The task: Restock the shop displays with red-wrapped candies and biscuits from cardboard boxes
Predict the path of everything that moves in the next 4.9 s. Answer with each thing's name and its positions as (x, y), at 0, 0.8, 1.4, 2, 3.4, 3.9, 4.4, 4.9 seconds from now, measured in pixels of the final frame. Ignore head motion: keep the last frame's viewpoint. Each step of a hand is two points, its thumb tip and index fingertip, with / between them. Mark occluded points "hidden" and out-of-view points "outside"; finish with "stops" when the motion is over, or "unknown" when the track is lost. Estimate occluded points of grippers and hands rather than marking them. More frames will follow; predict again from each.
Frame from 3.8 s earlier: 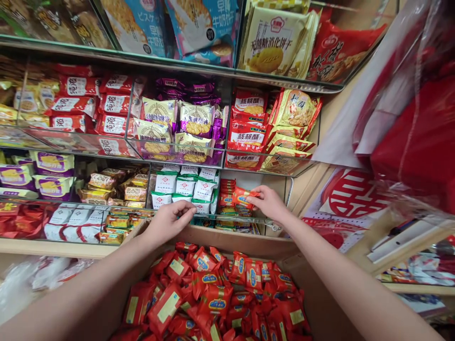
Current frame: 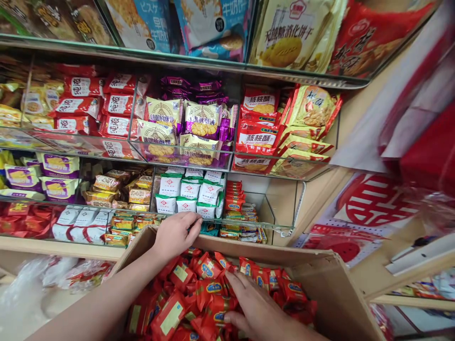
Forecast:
small red biscuit packet: hidden (241, 264) (243, 264) (242, 260) (232, 210) stops
left hand: (201, 221)/(201, 223) (236, 249)/(241, 258) (235, 254)/(238, 255) (224, 233)/(225, 218) (194, 222)/(197, 220) stops
right hand: (226, 325)/(223, 277) (250, 263)/(239, 258) (251, 263)/(248, 256) (251, 246)/(245, 249) (233, 214)/(229, 206) (234, 217)/(238, 192) (233, 219)/(238, 194) (239, 224)/(236, 224)

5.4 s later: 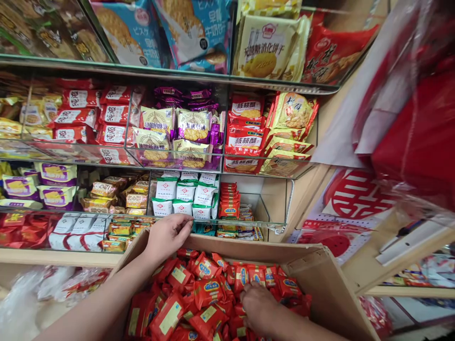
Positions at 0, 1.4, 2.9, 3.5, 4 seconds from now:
small red biscuit packet: hidden (233, 256) (231, 214) stops
left hand: (191, 223)/(193, 221) (229, 250)/(232, 250) (209, 225)/(206, 229) stops
right hand: (248, 322)/(244, 307) (241, 260)/(243, 261) (232, 218)/(241, 203) (231, 218)/(242, 200) (227, 277)/(235, 275)

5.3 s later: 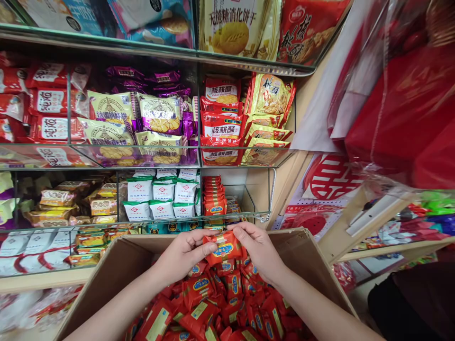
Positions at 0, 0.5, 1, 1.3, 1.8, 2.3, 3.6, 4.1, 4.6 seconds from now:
small red biscuit packet: (223, 249) (222, 247) (228, 194) (210, 208) (210, 209) stops
left hand: (217, 245)/(222, 236) (217, 247)/(216, 240) (191, 222)/(193, 221) (192, 227)/(195, 226) stops
right hand: (233, 229)/(227, 230) (226, 251)/(227, 243) (232, 198)/(228, 187) (213, 215)/(209, 208) (211, 217)/(214, 206) (204, 212)/(213, 205) (223, 202)/(221, 204) (224, 195)/(224, 191) (266, 213)/(260, 205)

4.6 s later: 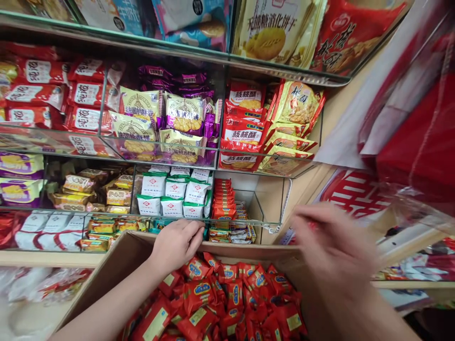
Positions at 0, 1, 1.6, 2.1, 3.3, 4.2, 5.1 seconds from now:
small red biscuit packet: hidden hidden hidden hidden hidden (242, 262) (235, 270)
left hand: (201, 230)/(202, 229) (201, 231)/(203, 230) (201, 229)/(202, 229) (199, 230)/(201, 228) (201, 228)/(199, 224) (242, 274)/(242, 235) (227, 256)/(232, 244)
right hand: (284, 224)/(278, 215) (232, 211)/(233, 211) (230, 211)/(232, 212) (240, 195)/(240, 201) (250, 328)/(244, 312) (259, 248)/(258, 251) (252, 257)/(248, 260)

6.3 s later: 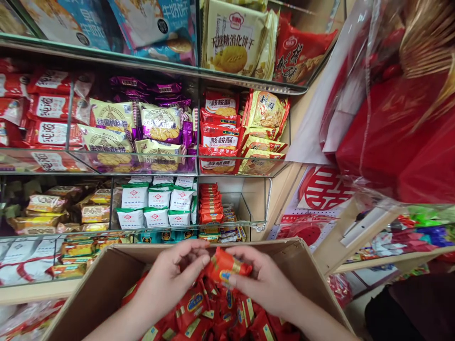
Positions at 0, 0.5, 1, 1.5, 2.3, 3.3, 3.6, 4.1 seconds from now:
small red biscuit packet: (226, 270) (211, 214) (209, 217) stops
small red biscuit packet: hidden hidden hidden hidden hidden hidden (235, 274) (225, 270)
left hand: (208, 257)/(210, 246) (178, 225)/(184, 222) (179, 227)/(185, 223) (179, 228)/(185, 223) (179, 227)/(185, 223) (179, 228)/(185, 223) (199, 248)/(205, 233) (221, 277)/(226, 255)
right hand: (230, 277)/(224, 253) (213, 218)/(211, 208) (210, 221)/(210, 210) (214, 219)/(214, 211) (216, 221)/(216, 209) unknown

